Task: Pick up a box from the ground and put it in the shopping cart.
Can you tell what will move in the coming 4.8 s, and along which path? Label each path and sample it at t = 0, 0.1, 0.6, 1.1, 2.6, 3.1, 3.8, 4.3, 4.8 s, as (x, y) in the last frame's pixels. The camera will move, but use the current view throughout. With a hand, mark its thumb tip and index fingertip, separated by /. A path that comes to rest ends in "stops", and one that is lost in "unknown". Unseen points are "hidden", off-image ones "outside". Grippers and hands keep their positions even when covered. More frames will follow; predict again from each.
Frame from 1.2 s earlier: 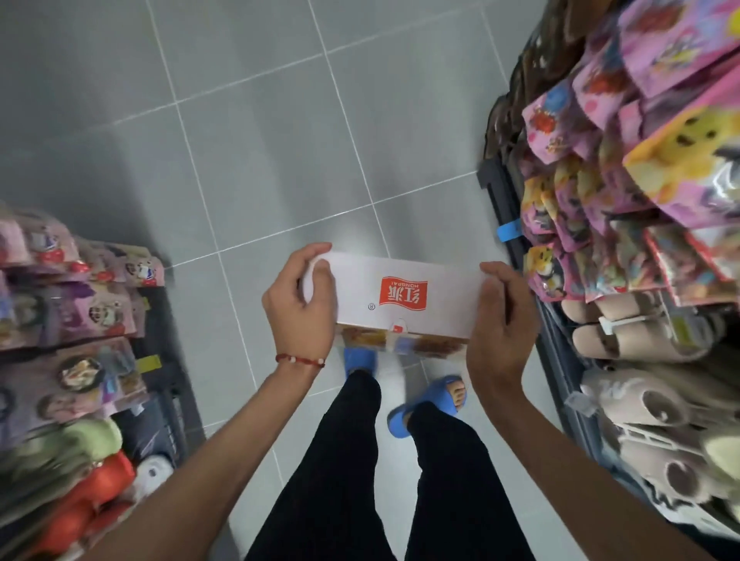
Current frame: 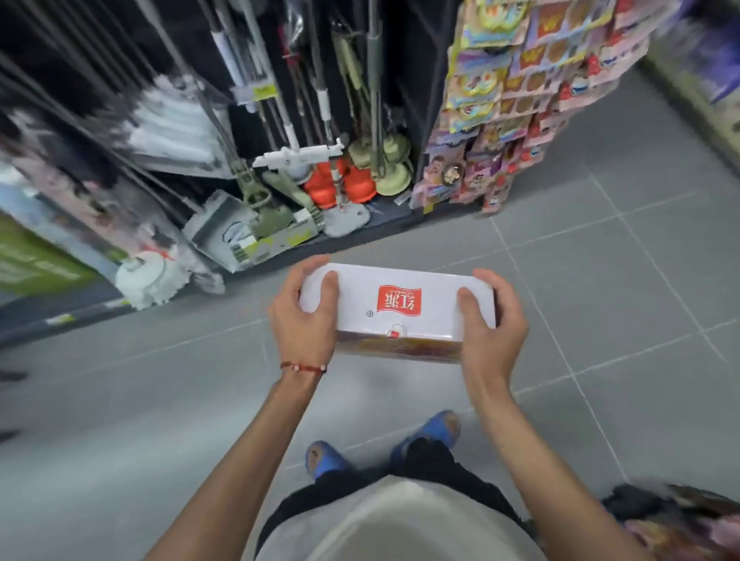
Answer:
white box with red logo: (399, 308) (331, 326) (23, 426) outside outside outside outside outside outside
left hand: (328, 275)/(331, 262) (254, 300)/(255, 286) outside outside outside outside outside outside outside
right hand: (465, 294)/(471, 278) (398, 303)/(401, 286) (94, 358)/(82, 341) outside outside outside outside outside outside

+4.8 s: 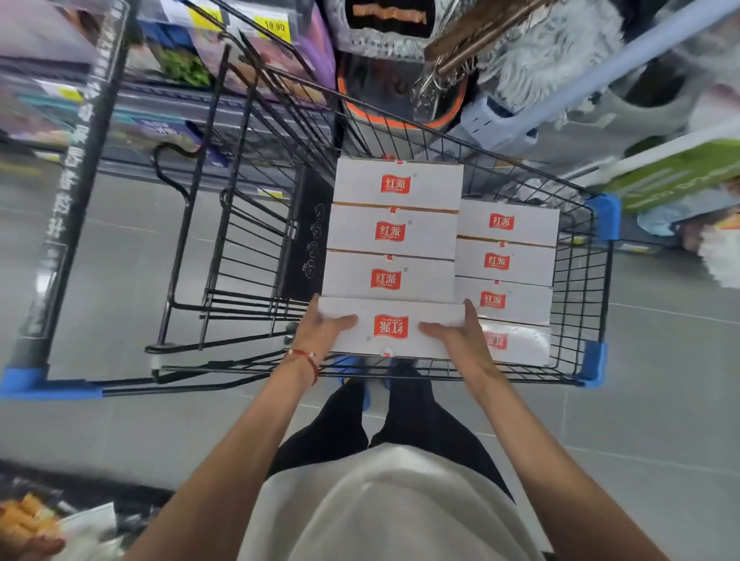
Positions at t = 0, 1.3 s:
right hand: (421, 321)/(458, 297) (413, 326)/(434, 299)

